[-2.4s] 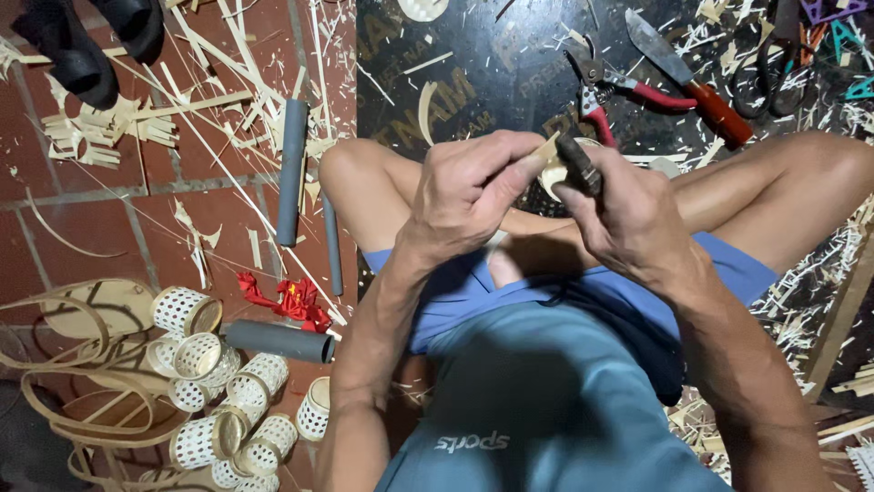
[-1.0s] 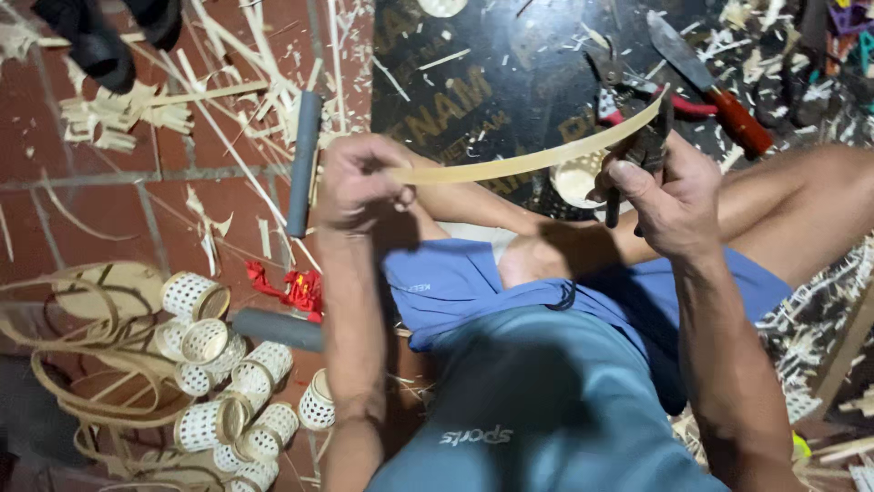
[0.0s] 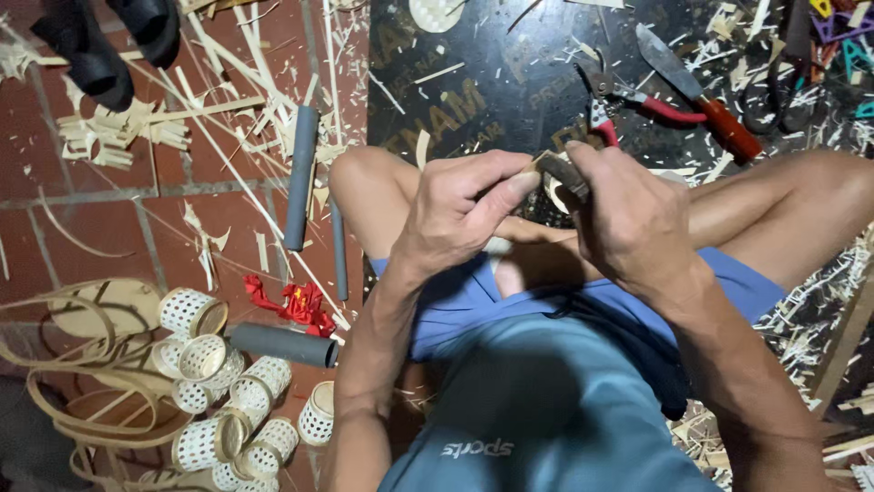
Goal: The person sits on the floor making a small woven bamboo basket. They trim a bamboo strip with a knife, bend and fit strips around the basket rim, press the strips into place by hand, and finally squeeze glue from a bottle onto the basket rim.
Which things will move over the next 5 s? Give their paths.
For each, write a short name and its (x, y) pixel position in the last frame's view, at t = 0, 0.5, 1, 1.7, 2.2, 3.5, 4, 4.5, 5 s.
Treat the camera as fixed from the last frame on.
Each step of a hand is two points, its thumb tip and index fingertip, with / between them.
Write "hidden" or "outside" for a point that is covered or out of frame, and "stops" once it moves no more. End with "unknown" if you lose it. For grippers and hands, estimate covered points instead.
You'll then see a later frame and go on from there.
curved flat bamboo strip: (423, 145) (505, 120) (520, 36) (437, 62) (456, 25) (451, 88) (510, 181) (426, 120) (194, 70)
dark metal cutters: (565, 175) (592, 170) (587, 103) (722, 16) stops
knife with red-brown handle: (698, 96) (698, 96) (698, 96) (684, 29) (659, 134) (576, 231) (563, 243) (573, 248) (630, 207)
left hand: (528, 181)/(530, 167) (552, 170)/(554, 170) (556, 87)/(554, 96) (411, 32)/(410, 12) (504, 95)/(500, 72) (504, 167)/(504, 148) (486, 181)/(488, 172) (463, 182)/(449, 159) (198, 42)/(210, 66)
right hand: (582, 186)/(570, 144) (576, 203)/(577, 181) (582, 148)/(577, 131) (684, 34)/(710, 18) (646, 60)/outside (568, 210)/(538, 154) (545, 213)/(522, 162) (502, 194)/(487, 150) (580, 74)/(579, 35)

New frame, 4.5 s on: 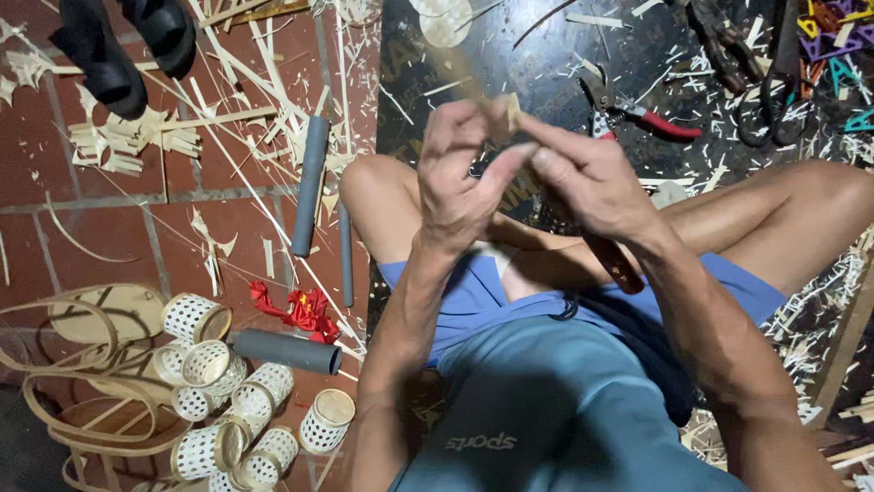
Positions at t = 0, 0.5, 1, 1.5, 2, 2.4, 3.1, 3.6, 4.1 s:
curved flat bamboo strip: (478, 90) (253, 54) (272, 61) (561, 150) (545, 131) (541, 136) (514, 133) (506, 138) (498, 111)
knife with red-brown handle: (590, 232) (646, 193) (690, 162) (727, 136) stops
small woven bamboo basket: (569, 171) (569, 171) (569, 171) (585, 181) (578, 156) (562, 159) (534, 162) (531, 167) (524, 125)
left hand: (513, 143)/(503, 119) (260, 29)/(267, 52) (280, 65)/(285, 87) (556, 176)/(558, 173) (546, 158)/(545, 153) (536, 169)/(527, 170) (527, 140)/(534, 137) (522, 143)/(528, 140) (514, 104)/(518, 111)
right hand: (542, 160)/(526, 122) (600, 64)/(599, 29) (656, 92)/(646, 81) (605, 166)/(605, 159) (596, 153)/(595, 138) (582, 146)/(584, 133) (550, 138)/(550, 136) (543, 142)/(540, 145) (543, 94)/(543, 106)

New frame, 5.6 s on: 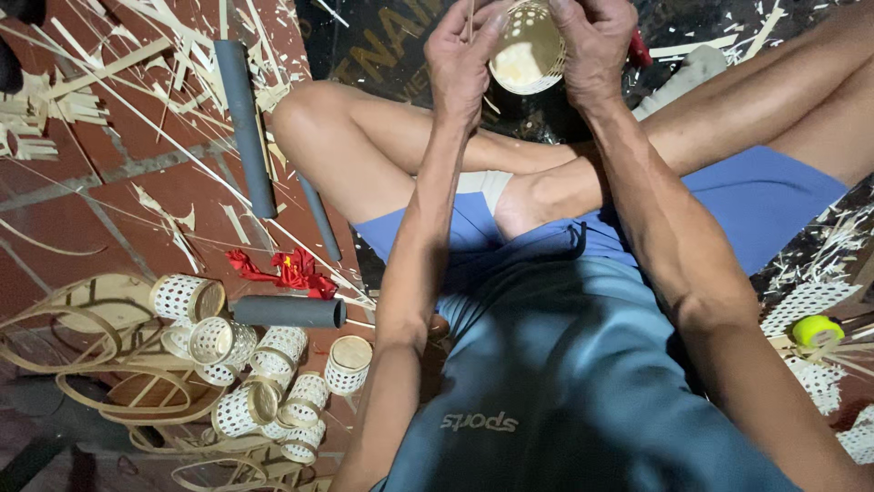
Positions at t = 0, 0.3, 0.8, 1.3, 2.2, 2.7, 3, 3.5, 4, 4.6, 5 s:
curved flat bamboo strip: (471, 16) (479, 24) (503, 41) (507, 47) (497, 36) (443, 81) (447, 97) (595, 128) (576, 107) (563, 24) (564, 36)
small woven bamboo basket: (527, 49) (531, 52) (538, 70) (540, 57) (538, 68) (549, 81) (549, 81) (549, 81) (549, 81) (559, 63) (557, 72)
left hand: (498, 20)/outside (503, 44)/(491, 19) (499, 60)/(492, 55) (519, 82)/(492, 50) (502, 68)/(499, 60) (445, 91)/(458, 81) (443, 110)/(476, 97) (448, 117)/(457, 89) (523, 182)/(526, 171) (556, 116)/(561, 102) (556, 117)/(557, 111)
right hand: outside/(555, 14) (572, 20)/(567, 20) (572, 44)/(575, 36) (568, 68)/(570, 39) (570, 39)/(571, 33) (604, 68)/(598, 66) (549, 184)/(542, 172) (765, 40)/(724, 43) (625, 160)/(622, 144) (588, 133)/(594, 117) (599, 132)/(589, 121)

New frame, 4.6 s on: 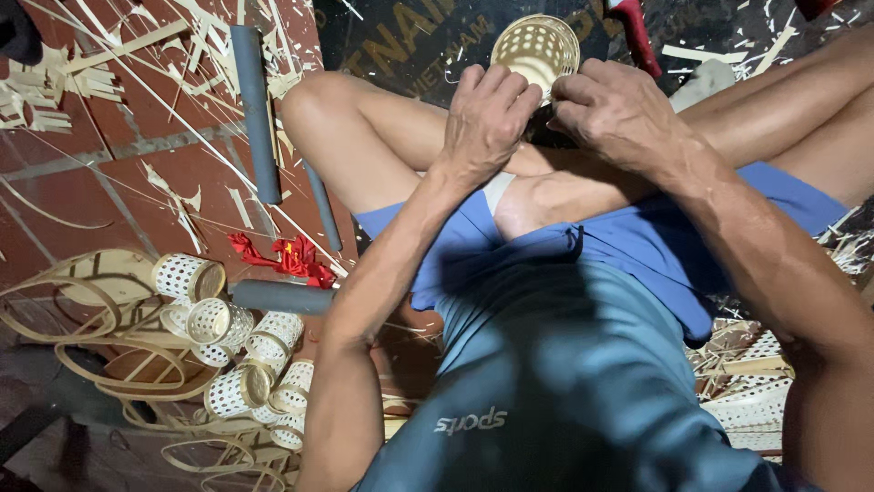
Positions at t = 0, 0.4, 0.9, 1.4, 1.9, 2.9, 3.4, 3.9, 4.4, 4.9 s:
curved flat bamboo strip: (538, 18) (539, 30) (536, 26) (531, 31) outside outside outside (499, 33) (446, 115) (458, 142)
small woven bamboo basket: (535, 57) (533, 67) (529, 65) (525, 72) (522, 34) (511, 26) (524, 34) (503, 85) (453, 158) (455, 172)
left hand: (529, 110)/(534, 96) (530, 111)/(530, 106) (519, 111)/(522, 105) (512, 127)/(519, 112) (506, 90)/(494, 87) (491, 82)/(506, 63) (505, 89)/(526, 71) (480, 145)/(485, 120) (445, 229)/(427, 209) (450, 271)/(442, 260)
right hand: (561, 130)/(567, 113) (573, 130)/(562, 118) (572, 126)/(565, 109) (562, 123)/(557, 109) (538, 87)/(536, 72) (552, 73)/(536, 57) (559, 87)/(541, 67) (576, 132)/(552, 109) (534, 202)/(526, 183) (518, 257)/(493, 221)

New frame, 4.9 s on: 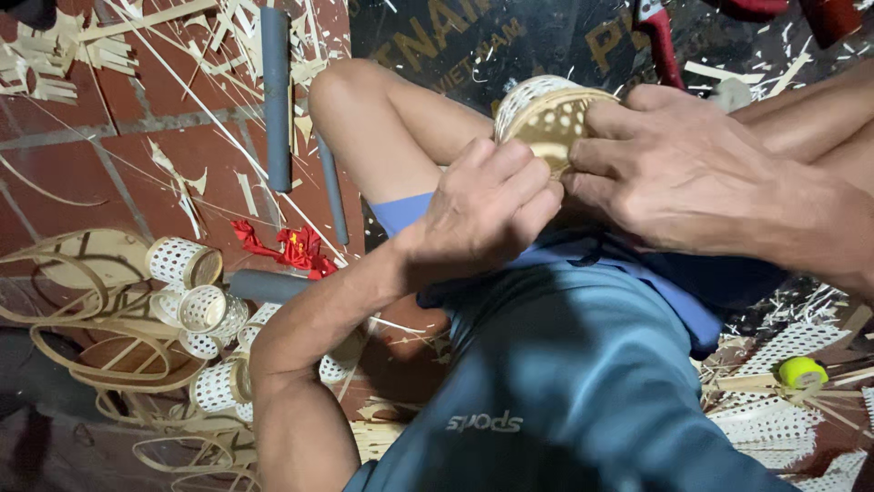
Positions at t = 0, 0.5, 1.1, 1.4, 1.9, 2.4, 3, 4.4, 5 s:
curved flat bamboo strip: (560, 96) (538, 142) (528, 146) (536, 141) (540, 140) (536, 140) (563, 155) (557, 39) (562, 62)
small woven bamboo basket: (549, 126) (541, 175) (535, 189) (543, 185) (547, 180) (542, 179) (562, 200) (559, 80) (561, 101)
left hand: (539, 213)/(536, 201) (540, 239)/(525, 211) (532, 222)/(539, 204) (541, 216)/(543, 205) (545, 202)/(541, 192) (530, 214)/(545, 200) (527, 234)/(528, 209) (536, 69)/(536, 46) (542, 94)/(532, 69)
right hand: (597, 207)/(576, 174) (565, 225)/(571, 211) (568, 221)/(570, 199) (563, 210)/(576, 190) (566, 194)/(579, 176) (573, 209)/(574, 196) (591, 253)/(594, 242) (585, 49)/(603, 51) (590, 83)/(594, 72)

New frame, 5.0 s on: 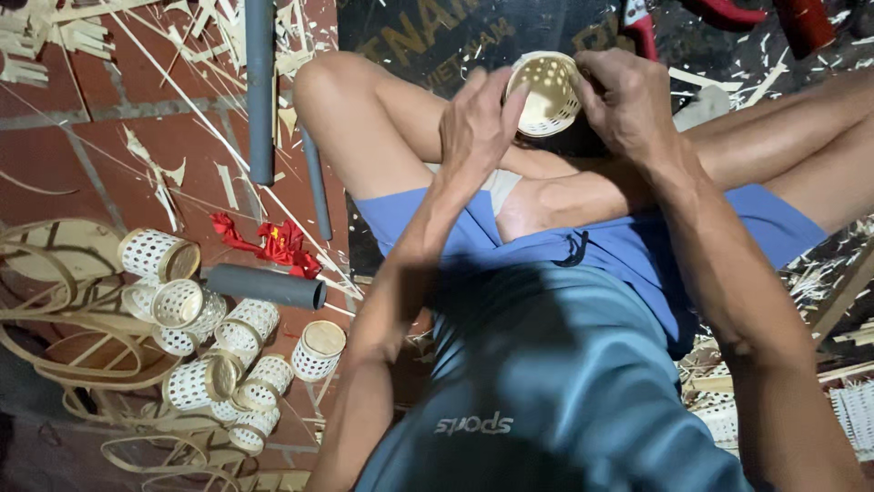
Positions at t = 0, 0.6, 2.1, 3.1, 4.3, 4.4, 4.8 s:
curved flat bamboo strip: (545, 55) (563, 31) (579, 41) (573, 37) (460, 86) (460, 86) hidden
small woven bamboo basket: (544, 94) (549, 86) (566, 88) (574, 73) (491, 104) stops
left hand: (524, 87)/(515, 61) (560, 37)/(534, 42) (549, 109)/(540, 69) (546, 119)/(537, 70) (210, 58)/(214, 55) (179, 68)/(183, 82) (258, 210)/(261, 190)
right hand: (572, 78)/(576, 66) (585, 62)/(588, 44) (603, 87)/(617, 72) (617, 93)/(616, 79) (545, 121)/(545, 117) (548, 131)/(544, 126) (503, 25)/(483, 20)

